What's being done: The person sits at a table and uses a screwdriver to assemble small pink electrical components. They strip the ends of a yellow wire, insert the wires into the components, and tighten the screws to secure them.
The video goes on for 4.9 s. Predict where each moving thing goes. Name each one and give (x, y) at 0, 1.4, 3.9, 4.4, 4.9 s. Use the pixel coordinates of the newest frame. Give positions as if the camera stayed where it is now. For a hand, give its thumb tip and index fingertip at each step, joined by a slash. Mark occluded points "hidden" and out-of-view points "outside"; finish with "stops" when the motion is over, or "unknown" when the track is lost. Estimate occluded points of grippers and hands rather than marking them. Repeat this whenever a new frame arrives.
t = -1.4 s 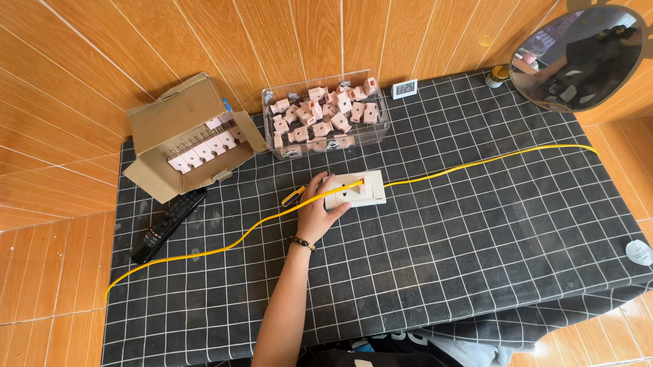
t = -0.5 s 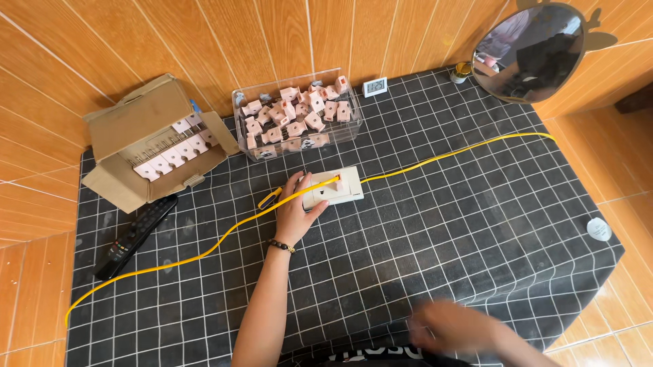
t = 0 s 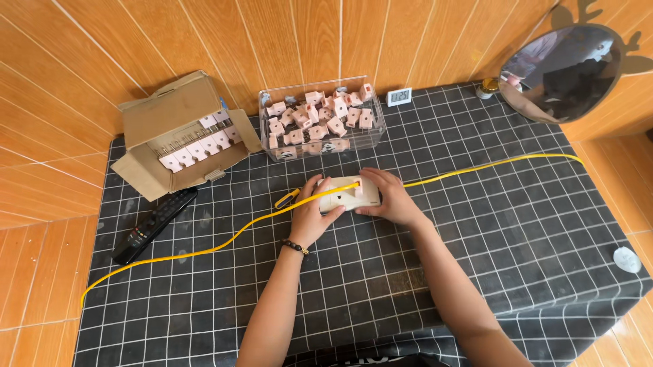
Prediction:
white power socket box: (349, 194) (421, 150) (420, 157) stops
pink plug housing: (358, 189) (344, 183) (329, 190) stops
left hand: (345, 207)/(329, 177) (342, 201)/(337, 192) (363, 217)/(372, 213) (369, 221)/(374, 217) unknown
right hand: (356, 214)/(360, 172) (407, 161)/(456, 140) outside (376, 149)/(364, 154) (363, 157)/(357, 161)

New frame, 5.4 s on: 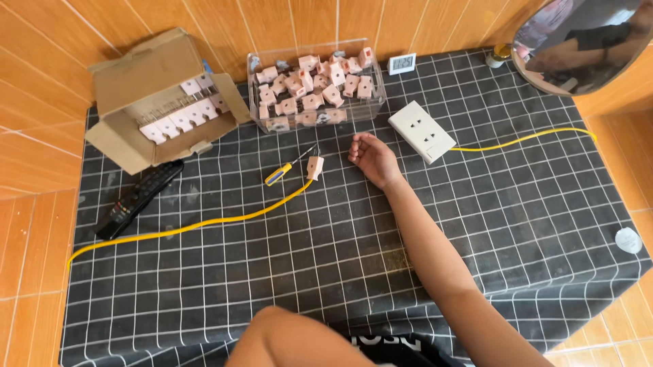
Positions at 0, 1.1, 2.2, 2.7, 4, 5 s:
pink plug housing: (314, 167) (319, 160) (350, 138) stops
yellow plug wire: (194, 226) (200, 219) (214, 207) stops
yellow-handled screwdriver: (282, 171) (282, 171) (305, 173) (303, 175) (305, 174) (310, 174)
left hand: outside/(367, 363) (313, 184)/(313, 171) (304, 179)/(302, 166) (304, 178)/(311, 169) (298, 175)/(304, 170) (309, 180)/(315, 172)
right hand: (357, 131)/(351, 135) (335, 159)/(333, 150) (364, 139)/(341, 134) (361, 144)/(341, 139) (348, 151)/(343, 149) (364, 146)/(342, 140)

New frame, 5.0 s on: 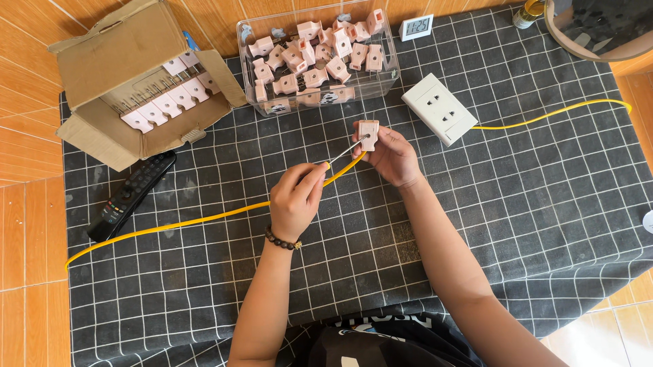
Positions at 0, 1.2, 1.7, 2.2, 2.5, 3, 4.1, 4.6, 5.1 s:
pink plug housing: (368, 135) (361, 137) (362, 139) (361, 142) (361, 143) (360, 145) (358, 146) (359, 147) (364, 145)
yellow-handled screwdriver: (322, 167) (311, 167) (312, 168) (310, 167) stops
left hand: (320, 173)/(328, 164) (302, 163)/(311, 160) (310, 165)/(310, 156) (309, 167)/(305, 150) (303, 160)/(309, 161) (310, 164)/(309, 154) (307, 163)/(307, 155) (306, 161)/(310, 159) (312, 162)/(311, 156)
right hand: (379, 130)/(355, 123) (356, 144)/(353, 129) (355, 145)/(352, 131) (354, 147)/(350, 136) (353, 149)/(348, 138) (353, 149)/(349, 138) (348, 154)/(345, 140) stops

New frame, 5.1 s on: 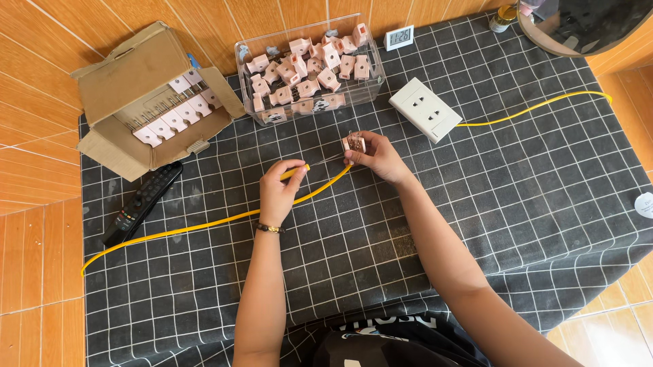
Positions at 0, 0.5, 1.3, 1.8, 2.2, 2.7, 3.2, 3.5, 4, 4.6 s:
pink plug housing: (354, 145) (361, 143) (372, 139) (361, 145) (374, 135) (376, 135) (375, 129) stops
yellow-handled screwdriver: (301, 169) (296, 168) (327, 192) stops
left hand: (306, 162)/(305, 158) (302, 158)/(301, 155) (331, 196)/(331, 189) (329, 183)/(323, 177) (328, 184)/(323, 179) (328, 185)/(324, 179) (329, 186)/(325, 180) stops
right hand: (337, 151)/(338, 137) (336, 150)/(339, 136) (352, 129)/(354, 128) (347, 137)/(338, 128) (364, 125)/(362, 113) (364, 126)/(368, 114) (367, 132)/(375, 117) (370, 130)/(372, 119) (362, 124)/(357, 115) (346, 136)/(345, 128)

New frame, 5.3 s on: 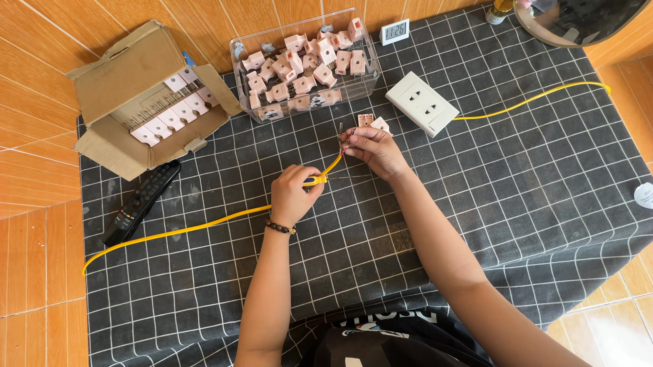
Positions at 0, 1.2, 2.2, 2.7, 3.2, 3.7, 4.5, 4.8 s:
yellow-handled screwdriver: (317, 180) (319, 180) (301, 167) stops
left hand: (322, 180)/(319, 173) (323, 180)/(321, 173) (309, 166)/(301, 152) (311, 167)/(305, 157) (309, 166)/(302, 157) (306, 166)/(300, 157) (307, 168)/(302, 160) (307, 168)/(304, 161)

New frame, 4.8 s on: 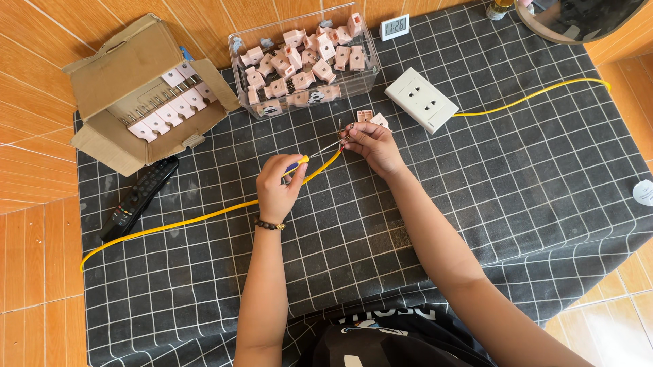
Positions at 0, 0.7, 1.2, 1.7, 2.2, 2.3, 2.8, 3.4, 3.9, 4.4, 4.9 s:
yellow-handled screwdriver: (299, 163) (301, 164) (300, 165) (302, 168) (310, 173) (309, 172) (316, 179) (322, 182) (301, 166) (293, 166) (293, 167)
left hand: (306, 165)/(303, 157) (302, 159)/(304, 156) (296, 155)/(301, 157) (290, 152)/(302, 160) (318, 174)/(311, 168) (316, 174)/(310, 167) (322, 178)/(322, 171) (326, 182)/(325, 175) (305, 166)/(304, 159) (297, 166)/(295, 159) (295, 165)/(296, 161)
right hand: (348, 126)/(343, 124) (341, 131)/(339, 128) (340, 131)/(339, 127) (340, 131)/(338, 127) (339, 130)/(336, 123) (339, 130)/(337, 120) (339, 140)/(329, 136) (331, 151)/(326, 147) (340, 132)/(333, 129) stops

